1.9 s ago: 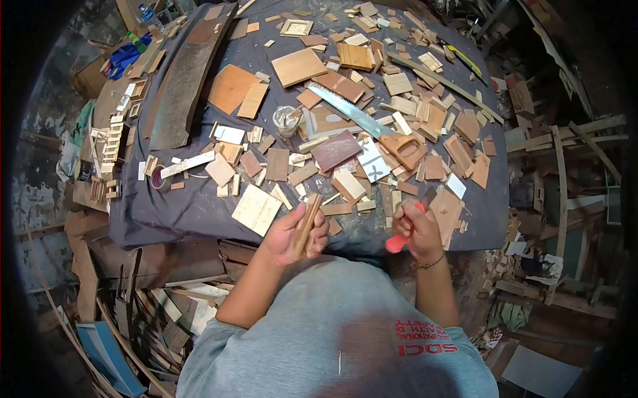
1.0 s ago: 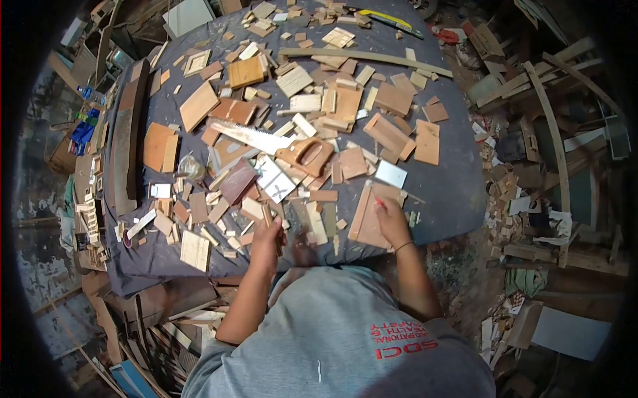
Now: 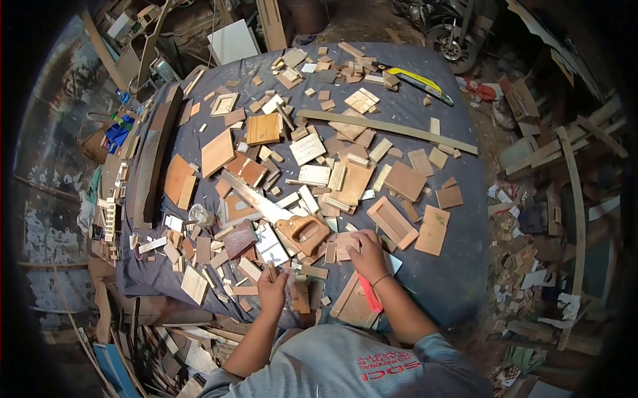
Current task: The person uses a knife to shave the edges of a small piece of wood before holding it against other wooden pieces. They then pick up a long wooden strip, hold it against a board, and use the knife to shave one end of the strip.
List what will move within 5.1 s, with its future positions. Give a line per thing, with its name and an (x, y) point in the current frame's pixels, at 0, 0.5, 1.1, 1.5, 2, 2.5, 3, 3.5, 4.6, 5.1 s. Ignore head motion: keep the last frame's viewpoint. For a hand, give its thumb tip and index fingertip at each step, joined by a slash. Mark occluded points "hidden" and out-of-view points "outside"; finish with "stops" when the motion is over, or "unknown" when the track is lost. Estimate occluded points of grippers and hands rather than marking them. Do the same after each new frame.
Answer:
brown wooden strip: (272, 274) (285, 218) (309, 206) (296, 205) (289, 184) (293, 185) (294, 185) (293, 184) (251, 281) (227, 281)
short pale layered wood piece: (337, 176) (337, 175) (320, 205) (333, 211) (327, 189) (342, 200) stops
narrow tan wooden stick: hidden hidden hidden hidden hidden hidden (339, 68) (329, 100) (369, 219) (365, 218)
left hand: (285, 270)/(283, 271) (288, 219)/(295, 217) (308, 201)/(313, 200) (294, 200)/(300, 199) (293, 183)/(289, 189) (297, 185)/(291, 190) (297, 187)/(291, 187) (296, 185)/(291, 188) (254, 281)/(256, 275) (227, 284)/(233, 280)
right hand: (350, 248)/(353, 237) (336, 183)/(348, 176) (316, 205)/(313, 203) (333, 209)/(329, 204) (328, 180)/(330, 169) (334, 95)/(339, 86) (334, 73)/(338, 71) (328, 102)/(326, 105) (353, 246)/(362, 230) (284, 242)/(288, 230)

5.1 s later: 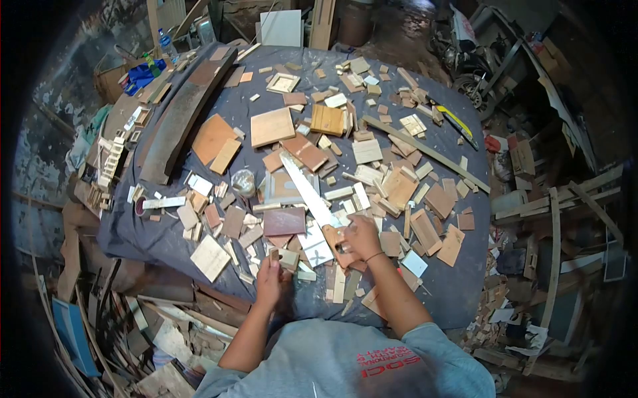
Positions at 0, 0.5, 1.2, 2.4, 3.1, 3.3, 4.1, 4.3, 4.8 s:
brown wooden strip: (274, 259) (226, 263) (249, 233) (263, 274) (358, 314) hidden hidden hidden hidden
pale-edged wooden strip: hidden hidden (287, 227) (270, 277) (366, 317) (384, 322) (389, 302) (390, 294) (393, 290)
left hand: (275, 261)/(280, 258) (226, 267)/(230, 269) (247, 226)/(258, 228) (270, 269)/(274, 266) (362, 301)/(372, 306) (383, 303)/(391, 312) (387, 285)/(392, 292) (393, 282)/(395, 287) (395, 291)/(395, 280)
right hand: (345, 229)/(348, 218) (346, 175)/(349, 168) (294, 210)/(283, 200) (278, 258)/(280, 245) (380, 309)/(386, 296) (401, 310)/(408, 299) (417, 280)/(413, 278) (423, 278)/(417, 270) (406, 284)/(404, 268)

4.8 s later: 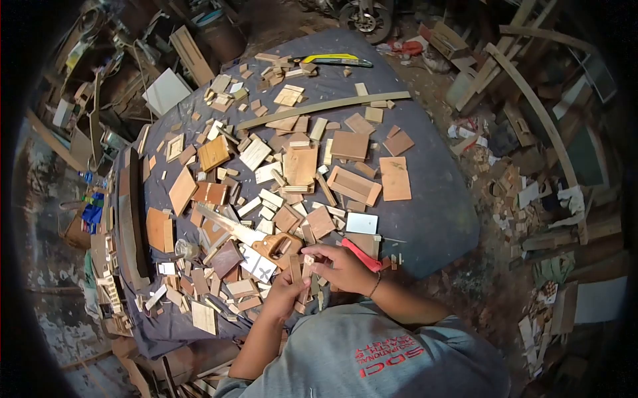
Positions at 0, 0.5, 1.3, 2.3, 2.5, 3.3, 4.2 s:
red-handled knife: (359, 254) (359, 254) (359, 254) (352, 251) (349, 247) (346, 255) (322, 306)
pale-edged wooden strip: (305, 281) (299, 274) (301, 304) (281, 304) (281, 306) (272, 291) (299, 332)
left hand: (308, 280)/(310, 267) (313, 285)/(307, 262) (298, 296)/(301, 272) (273, 300)/(294, 300) (272, 302)/(291, 308) (269, 294)/(285, 286) (295, 316)/(308, 320)
right hand: (312, 269)/(304, 253) (297, 269)/(306, 262) (305, 289)/(292, 279) (354, 268)/(359, 251) (349, 261)/(356, 247) (333, 268)/(336, 262) (318, 318)/(325, 305)

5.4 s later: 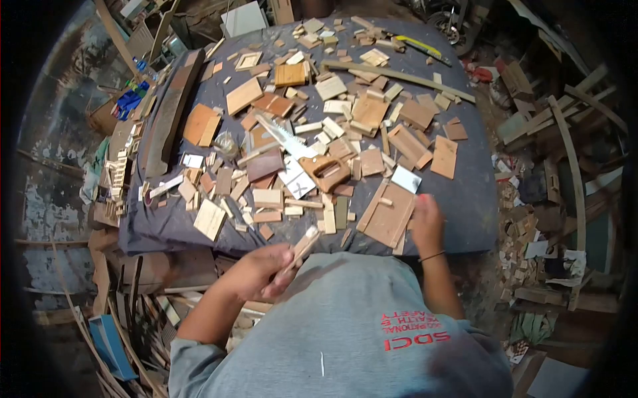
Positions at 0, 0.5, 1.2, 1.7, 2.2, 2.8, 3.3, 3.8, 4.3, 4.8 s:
red-handled knife: (423, 199) (363, 230) (417, 176) (391, 201) (403, 214) (415, 208) (414, 197) (404, 206) (388, 207) (376, 213)
pale-edged wooden strip: (298, 254) (330, 256) (314, 256) (352, 238) (366, 233) (381, 243) (377, 218) (355, 192) (358, 209) (343, 231)
left hand: (293, 249)/(298, 265) (332, 235)/(339, 252) (308, 245)/(319, 262) (348, 229)/(356, 247) (365, 229)/(368, 243) (374, 244)/(373, 255) (369, 215)/(377, 231) (340, 192)/(362, 177) (348, 198)/(364, 211) (334, 230)/(341, 248)
right hand: (413, 195)/(413, 202) (356, 239)/(372, 231) (414, 179)/(417, 186) (375, 205)/(368, 206) (400, 216)/(402, 217) (416, 203)/(425, 205) (404, 203)/(393, 197) (390, 203)/(383, 198) (383, 212)/(389, 205) (385, 206)/(390, 204)

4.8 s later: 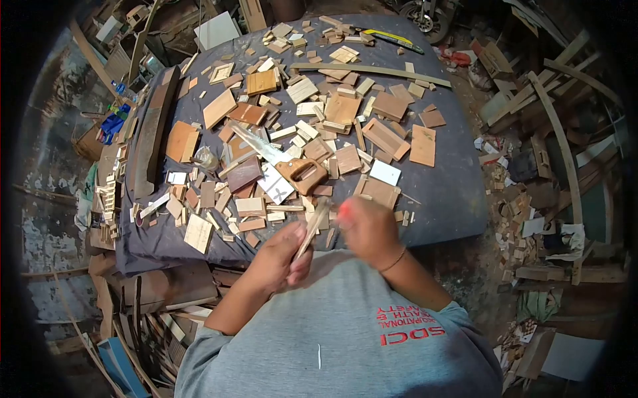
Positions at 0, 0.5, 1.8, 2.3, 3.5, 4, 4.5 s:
red-handled knife: (344, 211) (331, 226) (331, 227) (343, 221) (348, 221) (330, 234) (319, 247)
pale-edged wooden strip: (310, 233) (298, 247) (308, 244) (315, 249) (310, 244) (309, 245) (300, 254)
left hand: (300, 233)/(310, 249) (292, 228)/(304, 244) (297, 236)/(310, 254) (305, 241)/(316, 259) (301, 220)/(328, 240) (322, 265)/(317, 260) (303, 280)/(298, 273)
right hand: (352, 203)/(358, 200) (327, 232)/(341, 224) (327, 239)/(344, 228) (353, 211)/(366, 205) (345, 228)/(349, 217) (325, 243)/(340, 232) (314, 258)/(329, 244)

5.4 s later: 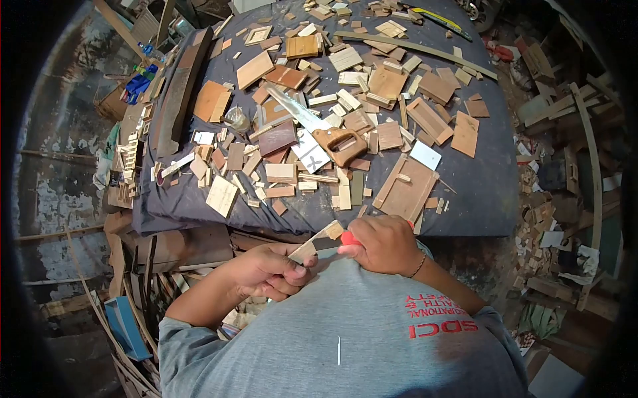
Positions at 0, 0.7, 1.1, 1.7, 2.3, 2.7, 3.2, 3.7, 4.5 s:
red-handled knife: (346, 237) (353, 216) (359, 205) (363, 203) (445, 192) (386, 206) (353, 236) (405, 187) (374, 208)
pale-edged wooden strip: (314, 244) (322, 221) (332, 212) (346, 212) (215, 238) (337, 206) (332, 240) (294, 241) (354, 227)
left hand: (303, 272)/(306, 264) (313, 251)/(317, 243) (339, 239)/(337, 230) (355, 241)/(350, 233) (229, 269)/(236, 260) (326, 222)/(338, 225) (321, 273)/(328, 263) (281, 266)/(290, 266) (347, 213)/(358, 234)
right hand: (339, 252)/(360, 236) (346, 228)/(367, 217) (353, 214)/(371, 209) (356, 213)/(375, 205) (415, 206)/(422, 207) (387, 210)/(395, 208) (351, 242)/(367, 233) (400, 195)/(405, 196) (366, 220)/(387, 208)

